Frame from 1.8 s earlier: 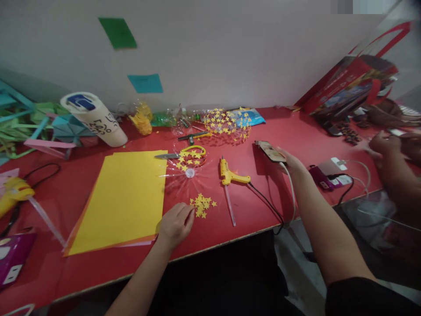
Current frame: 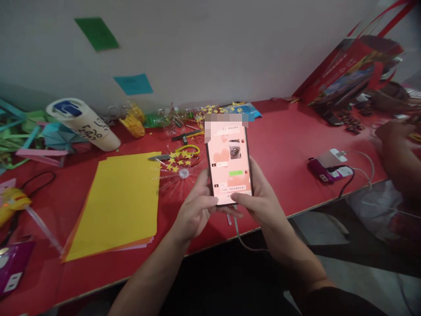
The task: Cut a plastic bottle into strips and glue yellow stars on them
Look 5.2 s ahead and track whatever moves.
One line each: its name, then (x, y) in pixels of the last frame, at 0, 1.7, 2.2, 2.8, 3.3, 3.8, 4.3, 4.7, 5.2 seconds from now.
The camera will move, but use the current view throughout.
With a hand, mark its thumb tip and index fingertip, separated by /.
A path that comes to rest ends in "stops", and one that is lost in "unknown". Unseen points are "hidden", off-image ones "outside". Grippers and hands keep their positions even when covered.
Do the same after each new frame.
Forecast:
smartphone with white charging cable: (229, 163) (234, 218) (232, 214) (232, 204) (224, 182) (222, 180) (222, 181) (224, 183) (235, 175)
right hand: (229, 194)/(235, 151) (236, 268)/(228, 189) (236, 266)/(230, 185) (239, 255)/(235, 177) (225, 219)/(230, 162) (225, 214)/(228, 167) (223, 214)/(232, 161) (227, 217)/(228, 169) (236, 203)/(238, 163)

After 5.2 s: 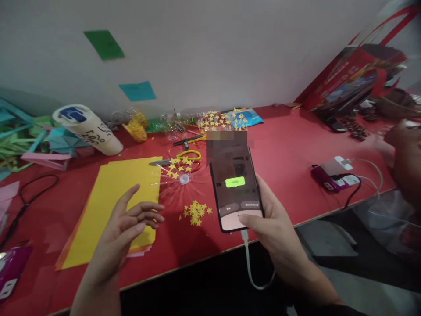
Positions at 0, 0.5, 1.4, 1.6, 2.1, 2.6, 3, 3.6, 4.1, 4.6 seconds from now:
smartphone with white charging cable: (235, 183) (264, 164) (257, 159) stops
yellow hot glue gun: hidden (224, 180) (224, 180) (223, 179) (222, 181) (222, 181) (222, 181) (222, 179) (229, 187) (223, 193)
yellow paper star: hidden hidden hidden hidden hidden (201, 213) (200, 213) (193, 204) (206, 201) (206, 202)
left hand: (148, 217)/(138, 185) (137, 179)/(122, 170) (144, 182)/(133, 173) (155, 191)/(156, 193) (193, 223)/(195, 228) (200, 218)/(202, 213) (199, 212)/(198, 222) (192, 205)/(193, 215) (203, 201)/(204, 210) (206, 205)/(206, 212)
right hand: (235, 214)/(238, 171) (265, 187)/(263, 161) (264, 150)/(264, 149) (236, 177)/(232, 178) (203, 211)/(205, 213) (204, 210)/(201, 213) (203, 209)/(200, 213) (234, 184)/(228, 177) (215, 196)/(219, 196) (209, 202)/(212, 204)

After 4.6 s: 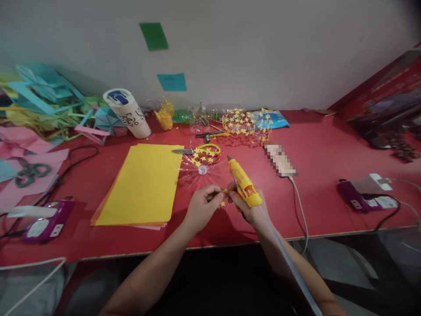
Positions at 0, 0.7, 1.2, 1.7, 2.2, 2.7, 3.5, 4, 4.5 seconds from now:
yellow hot glue gun: (244, 184) (242, 201) (240, 198) (238, 198) (238, 198) (248, 189) (235, 175) stops
yellow paper star: (225, 191) (204, 176) (205, 175) (206, 175) (207, 175) (207, 177) (213, 187) (204, 174) (204, 175)
left hand: (225, 194)/(223, 201) (202, 179)/(204, 184) (204, 178)/(206, 183) (204, 178)/(206, 181) (204, 179)/(206, 180) (203, 181)/(206, 183) (213, 189)/(209, 197) (200, 175)/(200, 172) (198, 173)/(203, 172)
right hand: (227, 192)/(229, 194) (227, 210)/(225, 209) (227, 203)/(232, 214) (225, 203)/(238, 214) (223, 204)/(235, 214) (232, 194)/(238, 199) (217, 191)/(211, 192) (213, 171)/(214, 175) (206, 173)/(206, 177)

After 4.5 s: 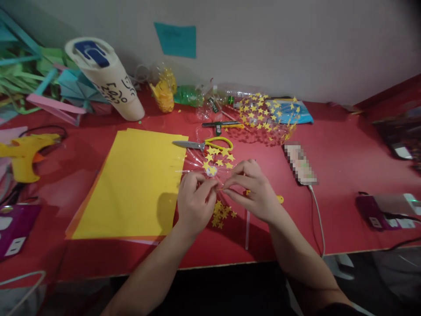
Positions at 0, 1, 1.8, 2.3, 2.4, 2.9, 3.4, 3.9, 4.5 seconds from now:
left hand: (211, 182)/(218, 182) (212, 185)/(220, 186) (213, 185)/(220, 185) (212, 183)/(219, 184) (211, 183)/(219, 184) (214, 182)/(217, 185) (213, 182)/(216, 185) (212, 181)/(217, 177) (198, 184)/(197, 168)
right hand: (224, 186)/(223, 189) (225, 185)/(223, 188) (224, 182)/(222, 183) (225, 186)/(220, 187) (225, 186)/(219, 189) (225, 187)/(220, 193) (225, 188)/(216, 189) (233, 180)/(226, 180) (245, 176)/(241, 178)

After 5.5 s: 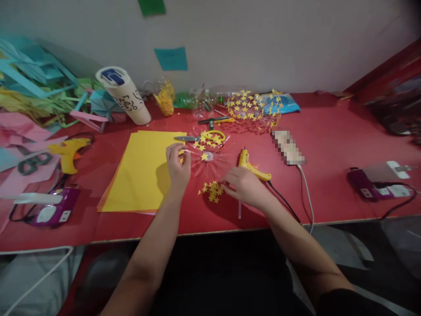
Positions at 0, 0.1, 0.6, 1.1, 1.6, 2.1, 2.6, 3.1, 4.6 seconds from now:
yellow hot glue gun: (247, 165) (247, 165) (247, 165) (247, 165) (247, 165) (247, 165) (250, 160) (255, 186) (251, 185)
yellow paper star: hidden hidden hidden hidden (219, 188) (218, 183) (217, 175) (212, 167) (213, 165)
left hand: (187, 152)/(188, 149) (187, 153)/(187, 149) (183, 160)/(184, 154) (181, 166)/(184, 162) (190, 170)/(192, 173) (217, 182)/(212, 188) (214, 176)/(213, 180) (213, 170)/(213, 172) (210, 169)/(213, 171)
right hand: (221, 181)/(221, 184) (219, 188)/(221, 191) (217, 191)/(219, 192) (216, 193)/(219, 193) (218, 188)/(218, 190) (235, 178)/(229, 173) (253, 170)/(252, 163) (242, 195)/(243, 198) (239, 191)/(247, 196)

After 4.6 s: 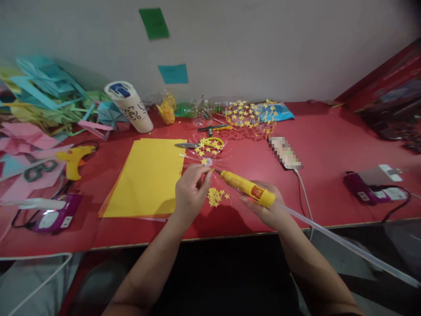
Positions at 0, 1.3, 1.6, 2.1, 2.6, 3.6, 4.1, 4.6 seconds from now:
yellow hot glue gun: (249, 188) (243, 171) stops
yellow paper star: (212, 169) (220, 173) (218, 163) stops
left hand: (210, 173)/(212, 175) (217, 173)/(217, 175) (214, 163)/(213, 159) (212, 161)/(214, 161) stops
right hand: (237, 194)/(245, 199) (228, 172)/(224, 177) (224, 160)/(225, 165) (220, 161)/(221, 165) (220, 164)/(220, 170) (219, 161)/(218, 161) stops

